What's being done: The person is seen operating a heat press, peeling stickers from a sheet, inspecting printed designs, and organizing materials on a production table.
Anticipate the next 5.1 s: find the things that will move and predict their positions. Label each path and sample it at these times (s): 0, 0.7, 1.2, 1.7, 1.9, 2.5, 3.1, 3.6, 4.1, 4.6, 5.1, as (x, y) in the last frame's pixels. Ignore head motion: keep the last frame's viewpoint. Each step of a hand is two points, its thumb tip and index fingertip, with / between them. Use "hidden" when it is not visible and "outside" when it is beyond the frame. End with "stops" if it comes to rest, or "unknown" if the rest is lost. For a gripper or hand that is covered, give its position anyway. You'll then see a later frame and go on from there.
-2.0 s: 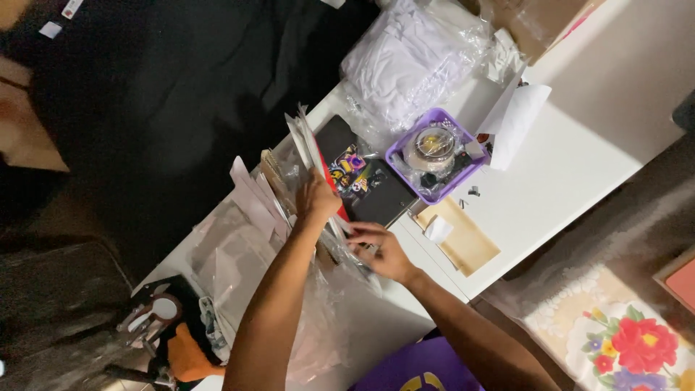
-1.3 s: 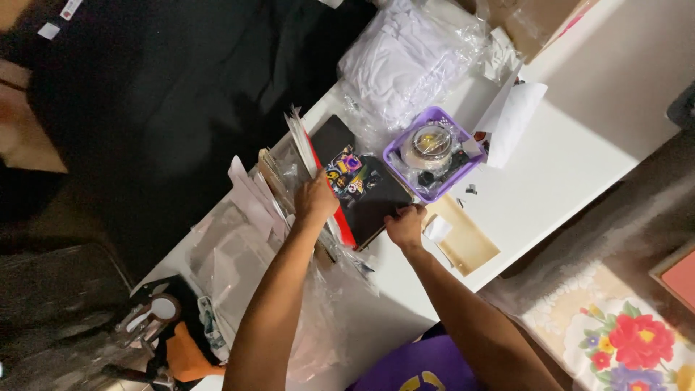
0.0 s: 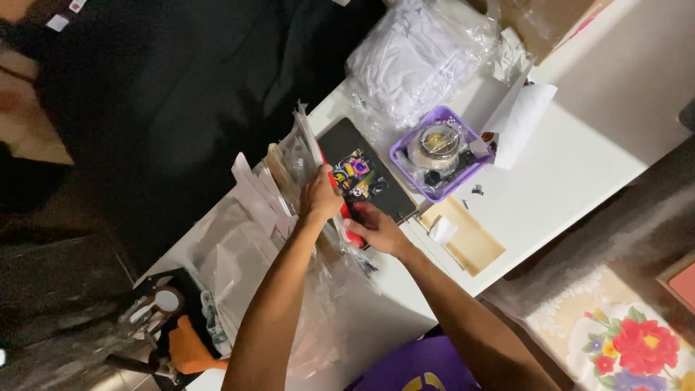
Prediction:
stack of folders and plastic-sleeved sheets: (315, 185) (329, 180) (336, 160) stops
purple basket with tape rolls: (440, 153) (440, 153) (444, 145) (499, 127) stops
left hand: (337, 187)/(331, 171) (353, 180)/(348, 165) (403, 152)/(399, 143) (536, 24)/(519, 31) outside outside outside outside outside/(501, 1) outside/(504, 2) outside/(502, 6)
right hand: (344, 222)/(354, 205) (354, 221)/(357, 199) (465, 179)/(472, 165) outside outside outside outside (557, 23)/outside (565, 9)/(571, 4) (561, 8)/(569, 7) outside

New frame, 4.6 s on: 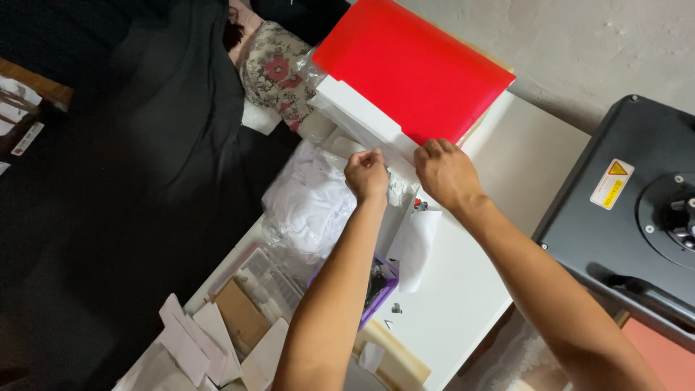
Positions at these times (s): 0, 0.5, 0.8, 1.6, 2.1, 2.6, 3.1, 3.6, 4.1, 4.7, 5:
red folder: (413, 74) (414, 61) (413, 63) (412, 78) (414, 76) (413, 72) (410, 75) (410, 69) (427, 102) stops
clear plastic pack of white paper: (358, 125) (364, 122) (367, 125) (363, 129) (364, 127) (365, 122) (367, 118) (373, 110) (286, 165) (261, 360) outside
left hand: (379, 150)/(378, 152) (385, 148)/(377, 156) (378, 149)/(376, 155) (377, 143)/(364, 149) (376, 149)/(367, 146) (369, 125)/(366, 138) (375, 114)/(353, 117) (378, 105)/(357, 97) (275, 177)/(243, 154) (269, 370)/(261, 344) outside
right hand: (418, 162)/(425, 160) (431, 134)/(435, 133) (431, 132)/(434, 131) (428, 169)/(431, 168) (424, 164)/(425, 160) (429, 140)/(433, 139) (419, 164)/(465, 118) (417, 159)/(474, 122) (416, 157)/(469, 126) (328, 312)/(334, 281) (329, 348)/(335, 321)

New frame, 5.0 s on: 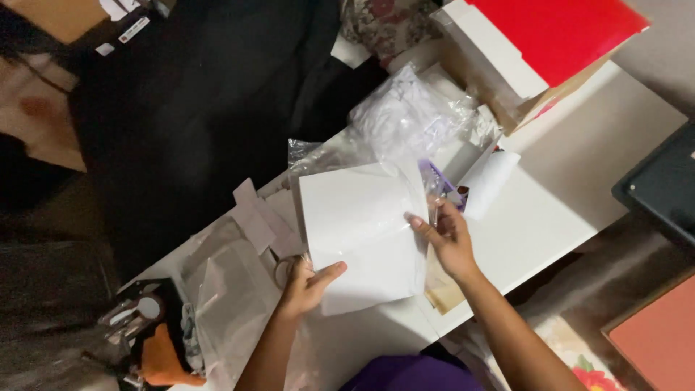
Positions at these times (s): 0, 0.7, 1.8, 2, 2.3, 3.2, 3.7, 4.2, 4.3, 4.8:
clear plastic pack of white paper: (364, 230) (300, 311) (305, 310) (301, 312) (300, 313) (305, 310) (307, 311) (299, 315) stops
left hand: (330, 273)/(325, 271) (267, 337)/(260, 331) (270, 299)/(259, 281) (269, 310)/(252, 291) (276, 319)/(259, 297) (293, 333)/(279, 309) (296, 340)/(280, 317) (315, 342)/(306, 317) (327, 339)/(325, 316) (346, 330)/(348, 303)
right hand: (413, 217)/(422, 198) (351, 270)/(341, 276) (350, 287)/(342, 286) (349, 291)/(343, 291) (344, 295)/(340, 296) (345, 295)/(352, 284) (352, 294)/(348, 287) (348, 298)/(344, 292) (351, 297)/(344, 291) (354, 298)/(358, 288)

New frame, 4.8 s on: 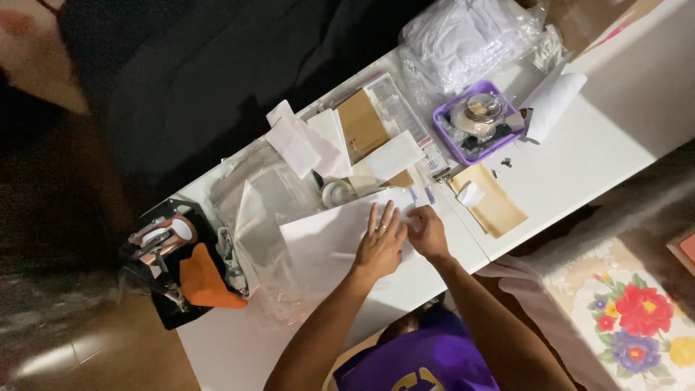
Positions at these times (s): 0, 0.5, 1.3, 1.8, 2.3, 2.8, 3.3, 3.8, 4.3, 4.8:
clear plastic pack of white paper: (342, 241) (334, 245) (349, 221) stops
blank white sheet of paper: (353, 237) (449, 217) outside outside outside outside outside outside outside outside
left hand: (399, 252)/(404, 226) (392, 256)/(394, 229) outside outside outside outside outside outside outside outside
right hand: (405, 225)/(410, 214) (496, 225)/(498, 219) outside outside outside outside outside outside outside outside

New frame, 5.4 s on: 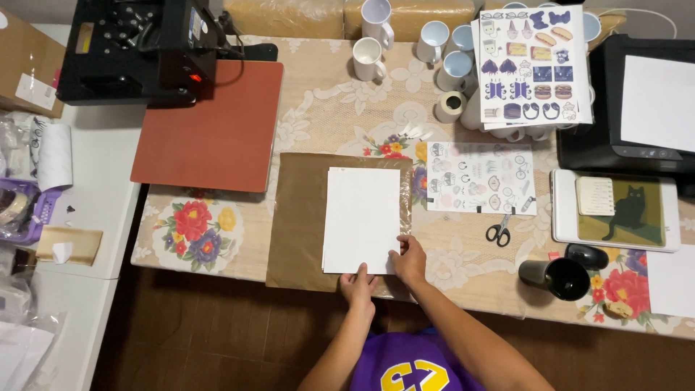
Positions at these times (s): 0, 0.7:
left hand: (364, 262)/(354, 269) (347, 268)/(331, 269)

